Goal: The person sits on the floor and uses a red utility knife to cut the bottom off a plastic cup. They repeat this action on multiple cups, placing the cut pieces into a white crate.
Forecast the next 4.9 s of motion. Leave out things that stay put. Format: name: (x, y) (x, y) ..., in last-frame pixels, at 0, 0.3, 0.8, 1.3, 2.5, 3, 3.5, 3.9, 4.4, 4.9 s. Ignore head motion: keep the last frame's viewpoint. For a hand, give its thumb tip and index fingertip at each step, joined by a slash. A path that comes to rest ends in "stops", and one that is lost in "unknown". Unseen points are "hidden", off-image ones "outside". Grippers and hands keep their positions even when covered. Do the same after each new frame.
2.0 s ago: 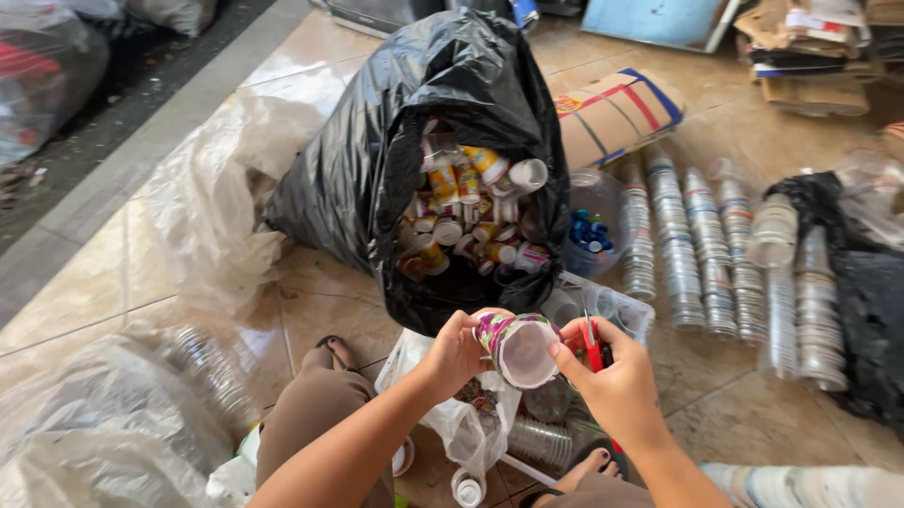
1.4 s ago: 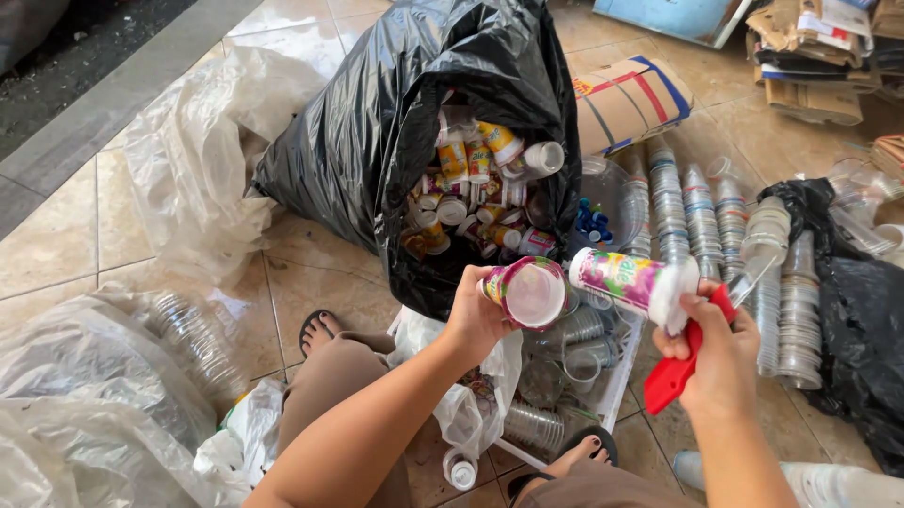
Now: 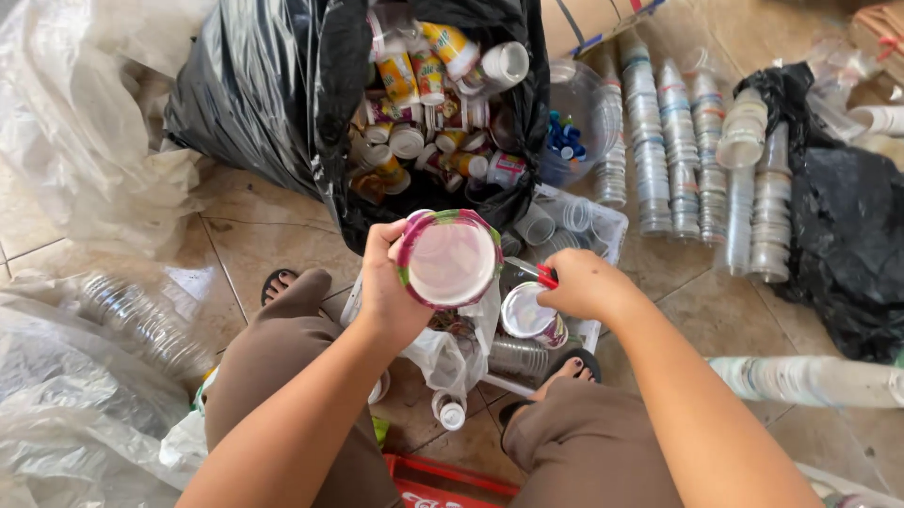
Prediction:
red utility knife: (545, 275) (542, 234) (569, 266) (583, 266) (609, 303) (518, 284) (491, 303) (555, 273) (630, 237) (514, 276)
purple Ale-Ale plastic cup: (445, 257) (455, 264) (480, 261) (510, 267) (526, 256) (440, 247) (449, 250) (441, 260) (439, 266) (418, 242)
left hand: (398, 222)/(430, 224) (402, 215)/(446, 228) (431, 214)/(466, 233) (469, 225)/(490, 243) (496, 281)/(467, 210) (402, 217)/(435, 195) (421, 203)/(433, 215) (418, 215)/(435, 223) (424, 227)/(436, 235) (389, 194)/(409, 212)
right hand: (538, 300)/(561, 301) (531, 253)/(543, 250) (517, 258)/(523, 238) (540, 246)/(565, 232) (571, 272)/(575, 289) (488, 281)/(489, 293) (489, 305)/(482, 297) (559, 290)/(542, 260) (605, 241)/(618, 232) (496, 292)/(494, 288)

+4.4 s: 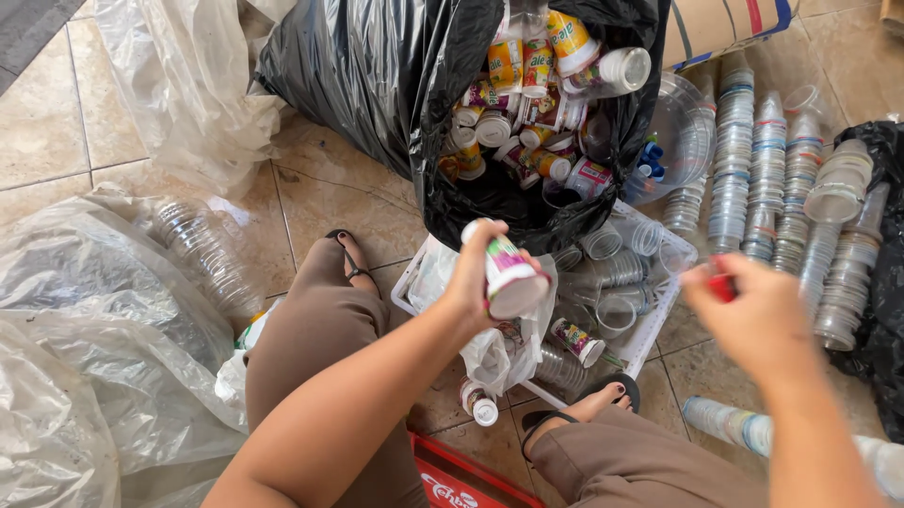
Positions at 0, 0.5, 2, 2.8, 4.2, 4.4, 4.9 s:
red utility knife: (722, 284) (581, 298) (630, 293) (646, 287) (645, 335) (647, 337) (644, 342)
purple Ale-Ale plastic cup: (506, 271) (491, 244) (544, 280) (577, 253) (554, 224) (563, 226) (561, 220)
left hand: (500, 229)/(507, 239) (475, 190)/(486, 209) (541, 227)/(546, 247) (572, 233)/(599, 251) (567, 255)/(536, 212) (580, 270)/(549, 211) (578, 276)/(543, 200)
right hand: (693, 283)/(707, 275) (559, 310)/(556, 304) (586, 293)/(593, 288) (611, 268)/(622, 273) (628, 305)/(619, 295) (631, 307)/(611, 299) (634, 310)/(615, 294)

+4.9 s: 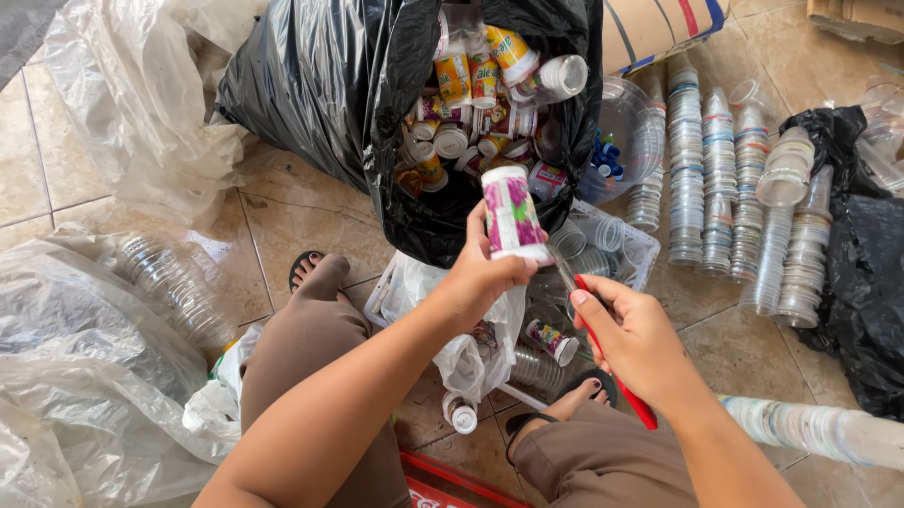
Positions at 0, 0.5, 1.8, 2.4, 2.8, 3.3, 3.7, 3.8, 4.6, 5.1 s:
purple Ale-Ale plastic cup: (514, 217) (512, 220) (501, 225) (498, 224) (494, 199) (500, 204) (488, 195) (485, 194) (490, 196) (491, 200)
left hand: (532, 269)/(498, 200) (535, 278)/(499, 197) (531, 245)/(493, 213) (490, 220)/(489, 203) (488, 209)/(462, 175) (499, 214)/(467, 184) (488, 200)/(460, 181) (481, 197)/(457, 178) (470, 205)/(462, 173) (472, 208)/(469, 172)

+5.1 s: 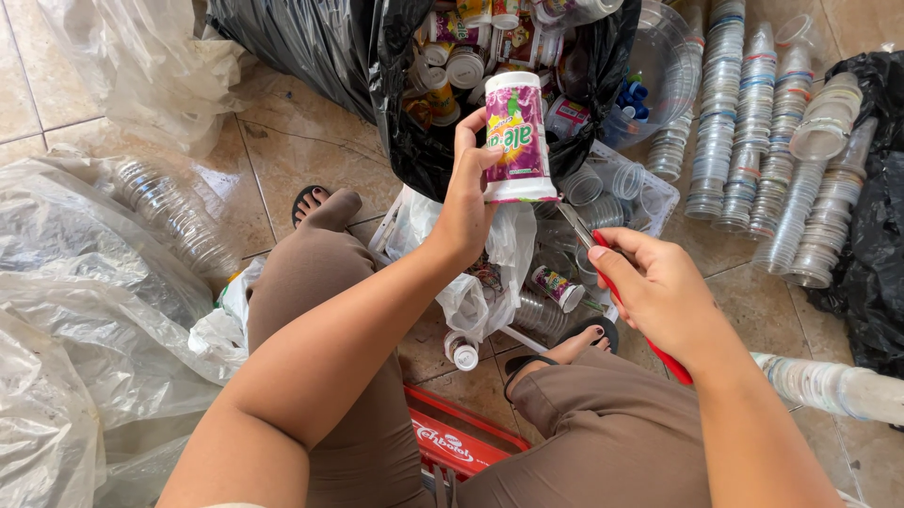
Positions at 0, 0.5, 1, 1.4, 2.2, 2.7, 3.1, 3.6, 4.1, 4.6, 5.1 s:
red utility knife: (621, 286) (619, 285) (626, 290) (609, 296) (624, 308) (690, 344) (635, 304) (675, 309) (667, 304) (667, 324) (681, 324)
purple Ale-Ale plastic cup: (517, 138) (521, 142) (505, 130) (496, 142) (517, 196) (637, 167) (627, 185) (632, 172) (609, 162) (613, 161) (629, 158)
left hand: (496, 145)/(494, 108) (498, 151)/(505, 108) (485, 149)/(491, 104) (468, 165)/(493, 93) (532, 215)/(471, 124) (649, 165)/(606, 111) (634, 174)/(605, 145) (646, 165)/(624, 150) (618, 143)/(600, 145) (625, 150)/(597, 138) (642, 163)/(630, 130)
right hand: (603, 253)/(586, 248) (603, 254)/(585, 246) (607, 265)/(588, 252) (592, 264)/(571, 248) (628, 329)/(599, 331) (701, 304)/(671, 281) (631, 324)/(617, 301) (670, 281)/(636, 254) (667, 272)/(623, 260) (662, 275)/(617, 267) (674, 274)/(631, 262)

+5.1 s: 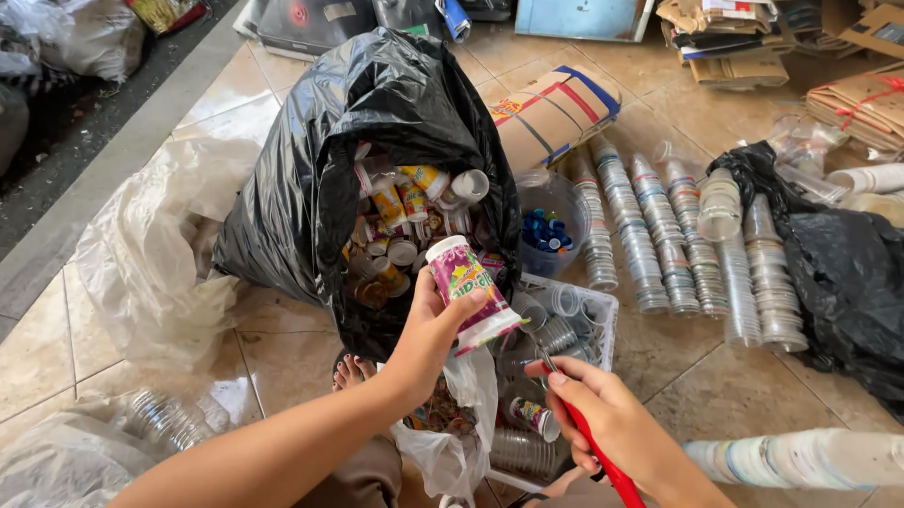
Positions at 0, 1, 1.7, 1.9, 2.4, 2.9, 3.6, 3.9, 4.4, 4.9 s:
red utility knife: (583, 426) (560, 428) (557, 430) (558, 429) (556, 430) (563, 432) (588, 417) (579, 411) (560, 416) (546, 410)
purple Ale-Ale plastic cup: (470, 294) (459, 302) (461, 312) (461, 313) (453, 308) (468, 313) (476, 320) (487, 336) (476, 366) (430, 377)
left hand: (475, 297)/(469, 271) (465, 301)/(455, 267) (468, 307)/(443, 281) (474, 312)/(443, 284) (465, 305)/(434, 276) (483, 313)/(450, 277) (473, 312)/(467, 283) (489, 329)/(490, 299) (479, 355)/(481, 339) (433, 365)/(444, 351)
right hand: (556, 378)/(525, 375) (535, 394)/(515, 371) (535, 376)/(509, 363) (538, 375)/(512, 364) (536, 386)/(517, 374) (545, 385)/(517, 372) (546, 395)/(542, 353) (538, 391)/(539, 384) (526, 426)/(534, 432) (516, 425)/(520, 424)

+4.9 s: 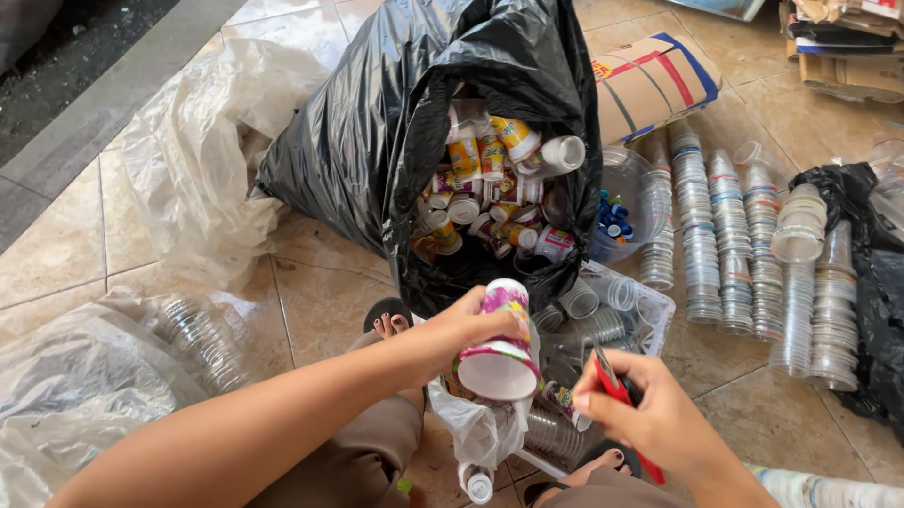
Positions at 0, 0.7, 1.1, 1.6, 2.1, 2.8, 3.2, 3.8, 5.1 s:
red utility knife: (619, 398) (616, 396) (619, 423) (633, 424) (632, 427) (638, 432) stops
purple Ale-Ale plastic cup: (501, 339) (526, 300) (531, 287) (563, 282) (560, 279) (563, 278) (570, 285) (568, 280) (569, 273)
left hand: (515, 328)/(514, 314) (534, 289)/(527, 273) (533, 276)/(520, 253) (585, 286)/(555, 245) (587, 285)/(555, 243) (589, 282)/(557, 240) (593, 284)/(563, 251) (592, 272)/(564, 249) (598, 276)/(565, 239)
right hand: (583, 405)/(587, 405) (598, 351)/(581, 346) (608, 397)/(582, 363) (629, 387)/(605, 366) (626, 392)/(596, 371) (630, 384)/(602, 376) (634, 375)/(608, 373) (630, 378)/(605, 349) (631, 384)/(603, 371)

